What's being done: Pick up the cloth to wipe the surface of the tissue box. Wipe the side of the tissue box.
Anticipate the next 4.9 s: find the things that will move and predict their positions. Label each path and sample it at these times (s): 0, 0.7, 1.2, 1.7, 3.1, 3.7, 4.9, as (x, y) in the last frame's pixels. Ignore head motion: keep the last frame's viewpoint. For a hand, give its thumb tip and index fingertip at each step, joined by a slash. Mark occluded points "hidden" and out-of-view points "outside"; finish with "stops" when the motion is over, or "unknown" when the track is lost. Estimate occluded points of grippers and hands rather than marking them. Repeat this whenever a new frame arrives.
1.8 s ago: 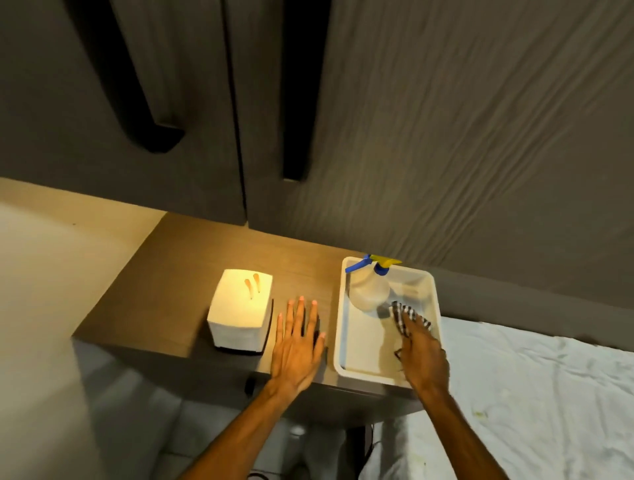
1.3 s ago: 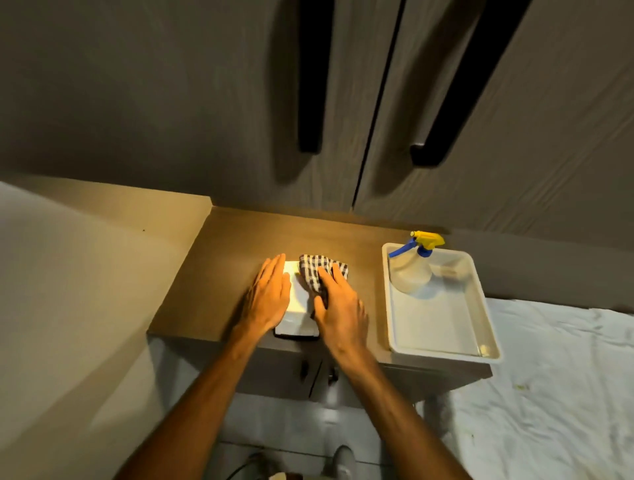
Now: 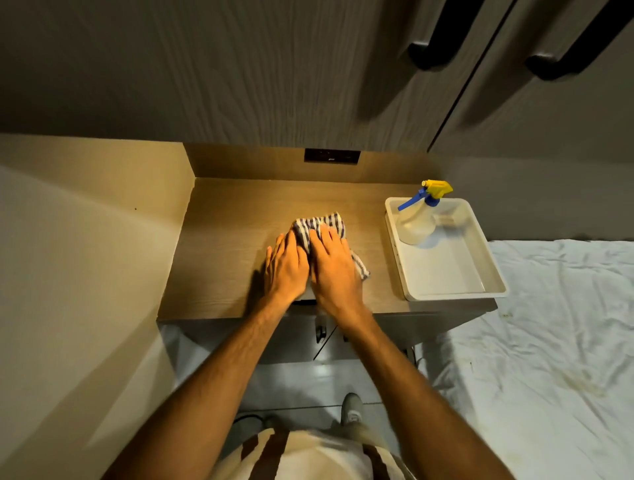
black and white checkered cloth: (325, 238) (338, 233) (339, 235) (338, 241) (337, 230) (327, 238) (374, 278)
left hand: (296, 242)/(293, 225) (298, 240)/(293, 220) (301, 242)/(295, 222) (304, 245)/(293, 221) (307, 243)/(293, 224) (307, 246)/(294, 224) (331, 233)/(323, 213)
right hand: (313, 256)/(313, 230) (326, 251)/(337, 226) (325, 258)/(338, 231) (324, 265)/(332, 238) (320, 252)/(332, 226) (315, 262)/(322, 233) (382, 272)/(374, 263)

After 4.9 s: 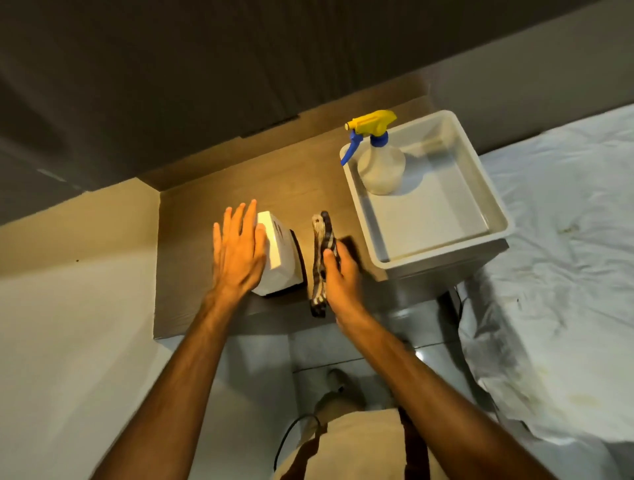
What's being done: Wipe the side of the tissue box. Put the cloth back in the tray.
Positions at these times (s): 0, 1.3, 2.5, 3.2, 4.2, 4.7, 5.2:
black and white checkered cloth: (322, 259) (299, 243) (274, 212) (297, 238) (297, 243) (299, 262) (437, 163)
left hand: (257, 226)/(249, 203) (257, 228)/(252, 208) (258, 227)/(252, 208) (258, 228)/(253, 208) (258, 227)/(253, 208) (258, 227)/(253, 206) (302, 224)/(292, 189)
right hand: (328, 250)/(321, 241) (293, 251)/(294, 239) (276, 226)/(273, 211) (293, 250)/(293, 237) (285, 250)/(284, 240) (295, 261)/(294, 255) (437, 181)/(434, 159)

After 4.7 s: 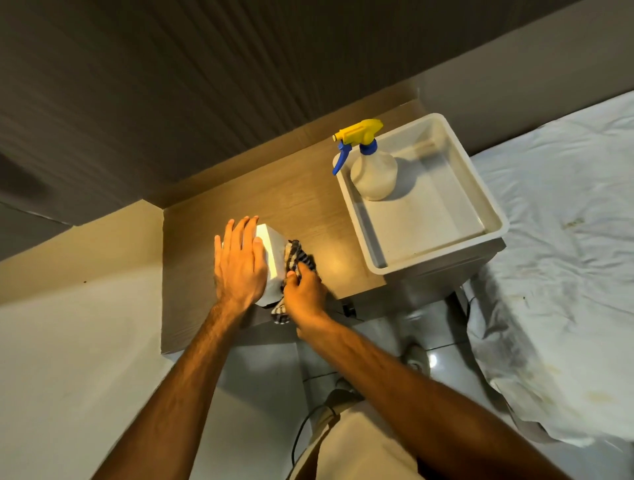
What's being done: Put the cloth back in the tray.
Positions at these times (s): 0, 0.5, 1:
black and white checkered cloth: (296, 272) (424, 168) (420, 208)
left hand: (254, 241)/(250, 220) (296, 235)/(284, 203) (352, 254)/(330, 232)
right hand: (292, 272)/(292, 265) (425, 186)/(421, 165) (421, 229)/(425, 204)

